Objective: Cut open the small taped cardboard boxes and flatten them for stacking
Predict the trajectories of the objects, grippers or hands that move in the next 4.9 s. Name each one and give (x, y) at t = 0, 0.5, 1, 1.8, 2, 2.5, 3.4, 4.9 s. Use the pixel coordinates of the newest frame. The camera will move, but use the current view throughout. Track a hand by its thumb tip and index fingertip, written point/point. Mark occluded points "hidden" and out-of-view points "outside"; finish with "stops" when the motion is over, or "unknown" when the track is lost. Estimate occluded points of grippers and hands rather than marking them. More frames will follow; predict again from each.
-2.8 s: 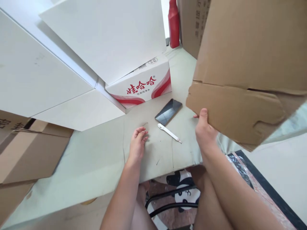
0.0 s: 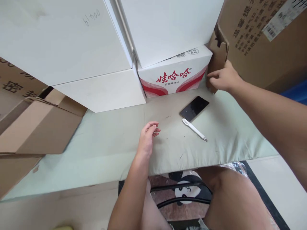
flattened brown cardboard box: (218, 57) (221, 73) stops
small cardboard box with torn taped seam: (43, 128) (43, 128) (43, 128) (46, 132) (52, 127) (124, 125) (164, 127) (170, 122)
left hand: (157, 125)/(158, 125) (154, 127)/(155, 126) (108, 138)/(107, 137) (59, 164)/(59, 167) (45, 174)/(45, 176) (23, 184)/(25, 186) (132, 134)/(130, 120) (147, 129)/(137, 112)

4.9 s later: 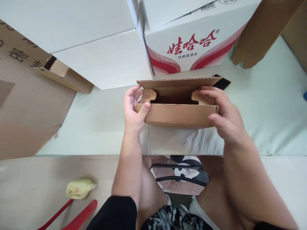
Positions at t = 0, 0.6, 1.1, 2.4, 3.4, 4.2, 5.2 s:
small cardboard box with torn taped seam: (177, 104) (176, 106) (177, 108) (181, 116) (190, 114) (182, 114) (179, 115)
white utility knife: hidden hidden hidden hidden hidden (268, 115) (236, 121)
left hand: (148, 107)/(138, 88) (152, 102)/(147, 95) (148, 99)/(149, 98) (151, 103)/(147, 107) (190, 124)/(193, 113) (188, 122)/(186, 106) (188, 121)/(183, 105)
right hand: (206, 114)/(197, 95) (201, 112)/(199, 98) (189, 128)/(199, 105) (208, 109)/(208, 87) (207, 118)/(204, 115) (231, 113)/(223, 113) (199, 115)/(200, 115)

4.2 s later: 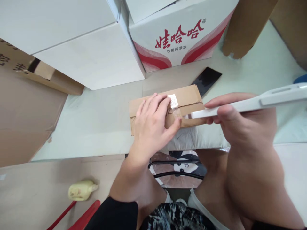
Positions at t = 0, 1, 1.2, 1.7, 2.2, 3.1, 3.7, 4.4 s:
small cardboard box with torn taped seam: (166, 110) (165, 111) (165, 110) (165, 111) (166, 111) (170, 109) (168, 122) (167, 122)
white utility knife: (249, 105) (221, 113) (223, 113) (220, 114) (219, 114) (219, 90) (207, 94) (189, 99)
left hand: (178, 118)/(174, 102) (177, 116)/(172, 101) (177, 117)/(172, 101) (177, 117)/(171, 100) (177, 117)/(172, 101) (170, 113)/(169, 103) (131, 103)/(135, 114) (131, 100)/(136, 105)
right hand: (212, 105)/(207, 106) (184, 109)/(187, 110) (186, 109)/(187, 110) (185, 108)/(185, 110) (186, 109)/(186, 111) (208, 97)/(209, 92) (200, 105)/(197, 103) (195, 121)/(194, 106)

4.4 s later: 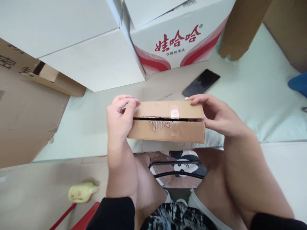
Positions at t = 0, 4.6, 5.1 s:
small cardboard box with torn taped seam: (166, 121) (136, 93) hidden
right hand: (193, 120)/(192, 106) (170, 121)/(166, 107) (281, 69)/(262, 59)

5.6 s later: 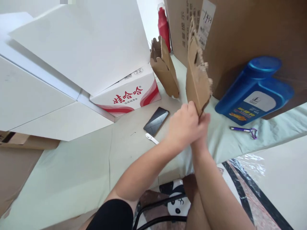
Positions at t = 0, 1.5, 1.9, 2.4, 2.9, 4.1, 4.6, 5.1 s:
small cardboard box with torn taped seam: (198, 73) (140, 122) stops
small taped cardboard box: (28, 141) (28, 141) (28, 141) (28, 141) (30, 147) (111, 172) (118, 166) (118, 166)
left hand: (209, 116)/(197, 110) (118, 143)/(112, 156) (89, 160)/(89, 176) (45, 190)/(45, 200) (27, 203)/(28, 212) (77, 168)/(77, 161) (80, 166)/(78, 178) (77, 182)/(90, 167)

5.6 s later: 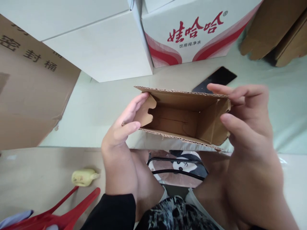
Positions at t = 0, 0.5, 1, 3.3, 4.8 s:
small taped cardboard box: (182, 118) (180, 115) (176, 111) (176, 115) (190, 120)
left hand: (142, 126)/(147, 97) (141, 127)/(147, 95) (149, 113)/(140, 89) (134, 101)/(139, 101) (168, 124)/(170, 119)
right hand: (218, 116)/(223, 99) (213, 109)/(203, 94) (221, 108)/(224, 91) (202, 110)/(206, 90) unknown

